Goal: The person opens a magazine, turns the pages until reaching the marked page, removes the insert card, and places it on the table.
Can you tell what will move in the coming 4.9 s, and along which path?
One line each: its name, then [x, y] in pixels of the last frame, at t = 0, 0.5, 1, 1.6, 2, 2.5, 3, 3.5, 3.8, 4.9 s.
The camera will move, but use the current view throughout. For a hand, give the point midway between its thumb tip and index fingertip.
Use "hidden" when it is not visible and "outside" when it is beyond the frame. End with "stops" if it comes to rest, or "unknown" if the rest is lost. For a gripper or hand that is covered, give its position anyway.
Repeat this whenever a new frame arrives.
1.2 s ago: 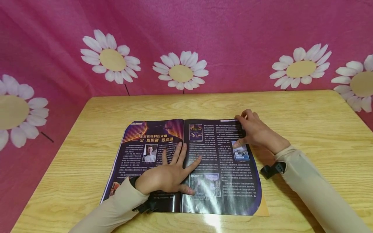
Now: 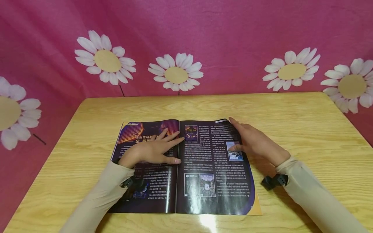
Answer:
left hand: [186, 148] [193, 140] [190, 140] [180, 130] [181, 134] [183, 140] unknown
right hand: [230, 133] [225, 144] [222, 154] [215, 163] [214, 167] unknown

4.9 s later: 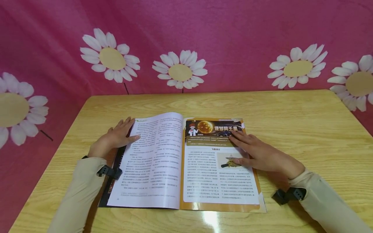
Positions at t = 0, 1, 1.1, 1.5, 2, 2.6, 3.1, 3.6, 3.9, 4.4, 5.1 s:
left hand: [142, 127] [191, 161] [198, 165] [200, 172] stops

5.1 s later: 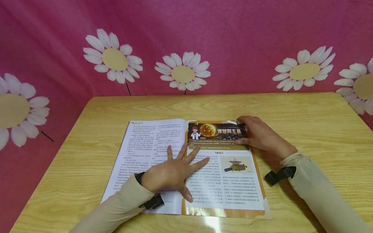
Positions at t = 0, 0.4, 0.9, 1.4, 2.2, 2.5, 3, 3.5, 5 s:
left hand: [202, 175] [202, 175] [202, 175] [202, 176] [198, 139] [197, 129] [200, 134] [196, 137] [163, 139]
right hand: [236, 130] [236, 130] [236, 130] [235, 131] [233, 141] [229, 156] [221, 172] [212, 184] [222, 161]

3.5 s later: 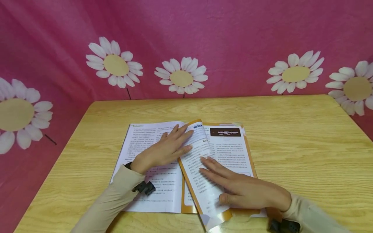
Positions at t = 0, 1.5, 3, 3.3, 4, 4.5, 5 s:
left hand: [194, 138] [163, 141] unknown
right hand: [210, 182] [220, 160] [228, 156] [228, 156] [229, 143] [233, 136] [234, 134]

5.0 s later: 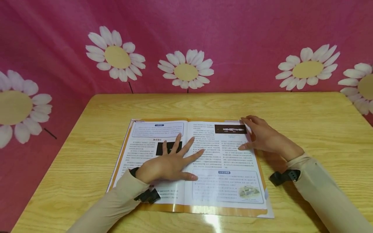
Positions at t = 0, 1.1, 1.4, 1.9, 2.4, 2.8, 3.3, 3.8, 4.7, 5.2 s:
right hand: [240, 132] [239, 132] [239, 132] [239, 132] [240, 131] [240, 134] [235, 140] [227, 157] [214, 183] [218, 175]

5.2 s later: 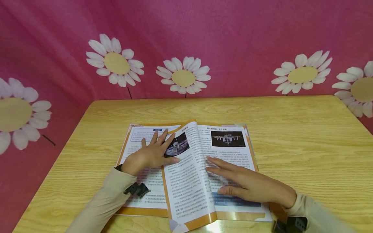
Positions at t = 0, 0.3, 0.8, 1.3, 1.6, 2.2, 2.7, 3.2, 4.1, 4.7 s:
open magazine: [185, 170] [185, 169] [186, 168] [185, 168] [185, 168] [185, 168] [186, 168] [185, 169] [198, 169] [206, 171]
left hand: [179, 144] [177, 144] [162, 139] [152, 135] [145, 135] [141, 136] [183, 149] [192, 164] [209, 168] [218, 175]
right hand: [214, 178] [218, 175] [225, 164] unknown

